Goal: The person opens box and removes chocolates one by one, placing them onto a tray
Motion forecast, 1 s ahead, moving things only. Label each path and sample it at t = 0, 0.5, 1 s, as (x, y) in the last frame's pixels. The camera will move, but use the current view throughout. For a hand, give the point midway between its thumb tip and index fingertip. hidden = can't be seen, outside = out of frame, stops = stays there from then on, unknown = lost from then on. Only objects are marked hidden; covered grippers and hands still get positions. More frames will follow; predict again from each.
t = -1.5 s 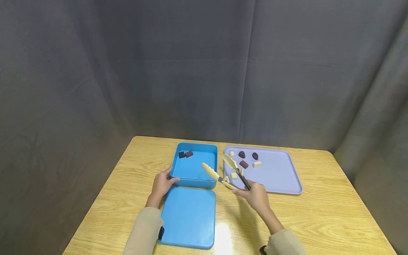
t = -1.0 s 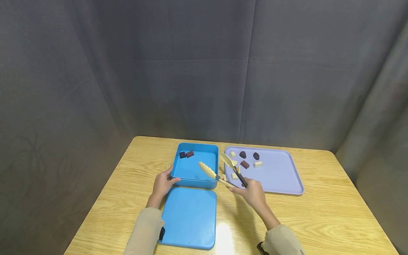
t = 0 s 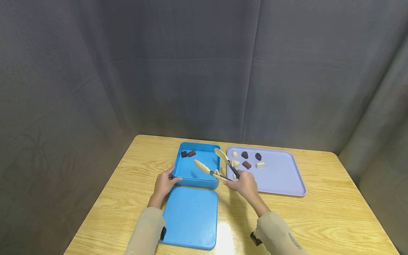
metal tongs with cream tips: (220, 169) (216, 165) (213, 163)
right hand: (229, 179) (225, 175) (221, 172)

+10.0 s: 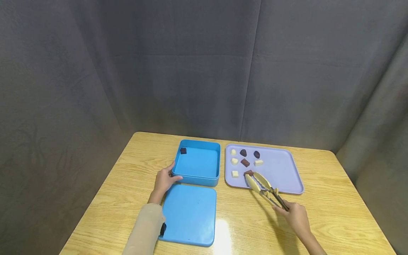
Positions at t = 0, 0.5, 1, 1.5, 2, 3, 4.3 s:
metal tongs with cream tips: (266, 191) (266, 191) (263, 186) (255, 181) (250, 179) (237, 177) (217, 169)
right hand: (274, 199) (274, 199) (269, 194) (261, 191) (256, 190) (244, 187) (226, 177)

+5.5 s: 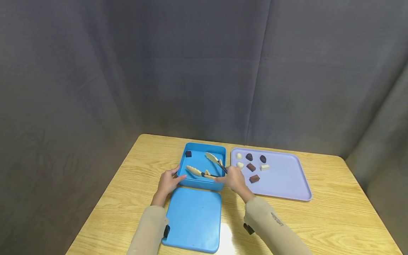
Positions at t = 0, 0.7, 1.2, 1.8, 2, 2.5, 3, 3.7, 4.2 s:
metal tongs with cream tips: (213, 169) (212, 168) (210, 166) (208, 162) (206, 161) (206, 160) stops
right hand: (219, 176) (218, 173) (218, 170) (216, 164) (214, 163) (213, 163) (214, 165) (213, 161) (214, 158)

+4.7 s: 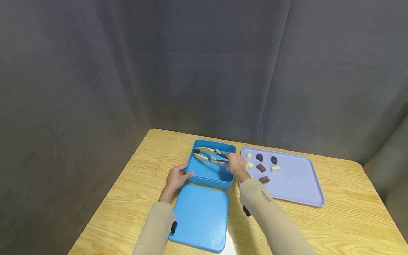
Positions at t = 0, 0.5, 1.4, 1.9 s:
metal tongs with cream tips: (214, 156) (214, 159) (223, 159) (230, 163)
dark square chocolate: (197, 152) (197, 152) (205, 150) (211, 151)
right hand: (223, 158) (223, 162) (232, 163) (239, 168)

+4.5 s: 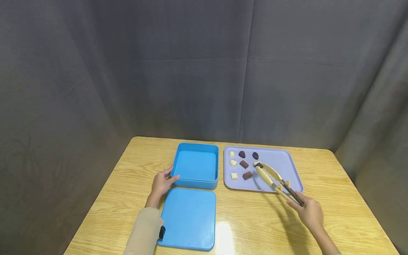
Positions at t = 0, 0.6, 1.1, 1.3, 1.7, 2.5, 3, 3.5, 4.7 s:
metal tongs with cream tips: (279, 184) (281, 189) (280, 189) (280, 189) (281, 191) (293, 200) (296, 207) (301, 217) (304, 227)
dark square chocolate: (258, 166) (261, 172) stops
right hand: (287, 193) (289, 197) (289, 198) (289, 198) (290, 198) (303, 211) (307, 218) (314, 229) (316, 236)

